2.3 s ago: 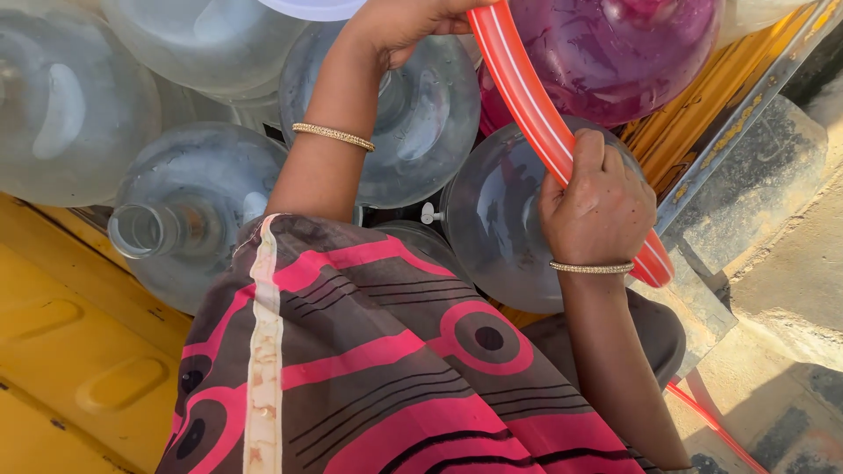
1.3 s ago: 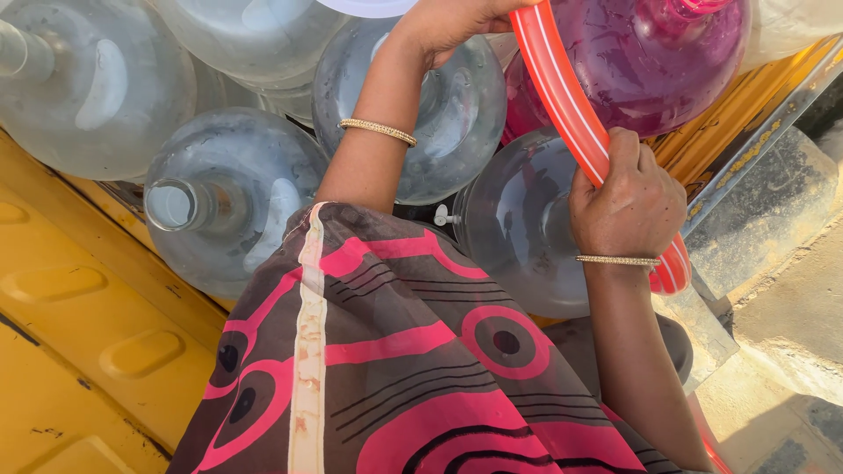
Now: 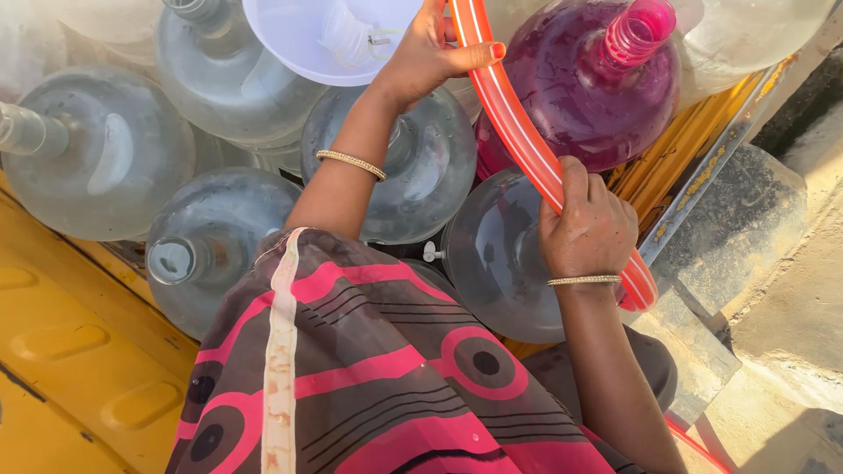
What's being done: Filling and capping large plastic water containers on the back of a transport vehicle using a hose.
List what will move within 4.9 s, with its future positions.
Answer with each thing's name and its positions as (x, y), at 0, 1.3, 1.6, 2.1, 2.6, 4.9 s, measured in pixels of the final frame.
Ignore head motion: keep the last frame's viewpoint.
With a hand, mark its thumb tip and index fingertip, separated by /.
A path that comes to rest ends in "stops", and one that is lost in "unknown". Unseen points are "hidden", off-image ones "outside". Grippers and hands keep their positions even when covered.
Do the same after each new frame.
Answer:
orange hose with white stripes: (523, 142) (524, 137) (526, 138) (524, 141) (523, 136) (553, 149)
right hand: (552, 191)/(570, 157) (552, 193)/(572, 157) (553, 194)/(572, 159) (552, 193)/(570, 161) (553, 195)/(572, 161) (547, 182)/(587, 193)

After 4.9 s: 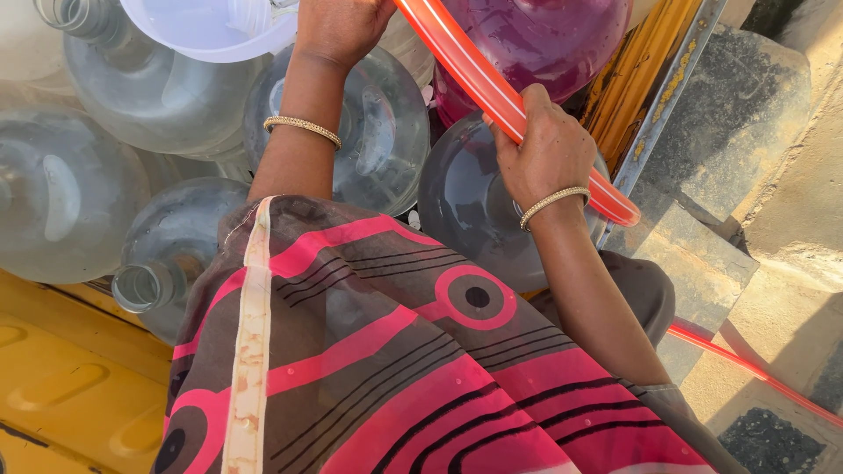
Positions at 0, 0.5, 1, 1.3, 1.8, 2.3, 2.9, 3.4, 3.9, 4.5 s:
orange hose with white stripes: (485, 83) (483, 83) (481, 87) (470, 87) (459, 97) (457, 94) (459, 92) (458, 90) (453, 94) (453, 97)
right hand: (488, 119)/(528, 120) (486, 119)/(527, 121) (486, 123)/(522, 123) (487, 128)/(517, 123) (478, 140)/(507, 136) (476, 138)/(503, 134) (481, 136)/(506, 132) (481, 140)/(502, 133) (477, 145)/(501, 139) (473, 148)/(498, 139)

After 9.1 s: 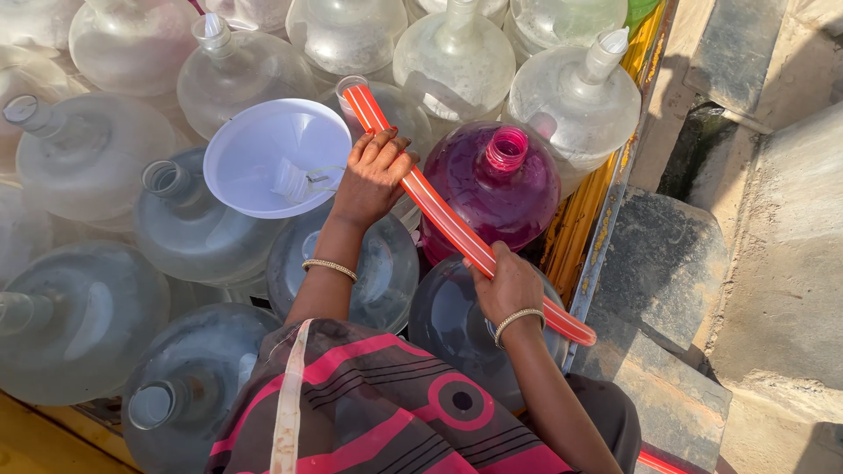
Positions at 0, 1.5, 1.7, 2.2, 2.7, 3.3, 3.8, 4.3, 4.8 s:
orange hose with white stripes: (454, 228) (446, 227) (450, 231) (451, 233) (448, 229) (449, 230) (442, 235) (438, 236) (446, 230)
right hand: (466, 262)/(493, 268) (458, 266)/(486, 268) (459, 266)/(486, 270) (459, 271)/(492, 277) (458, 273)/(490, 277) (459, 268)/(488, 273) (451, 277)/(483, 284) (450, 282)/(480, 280) (463, 269)/(484, 258)

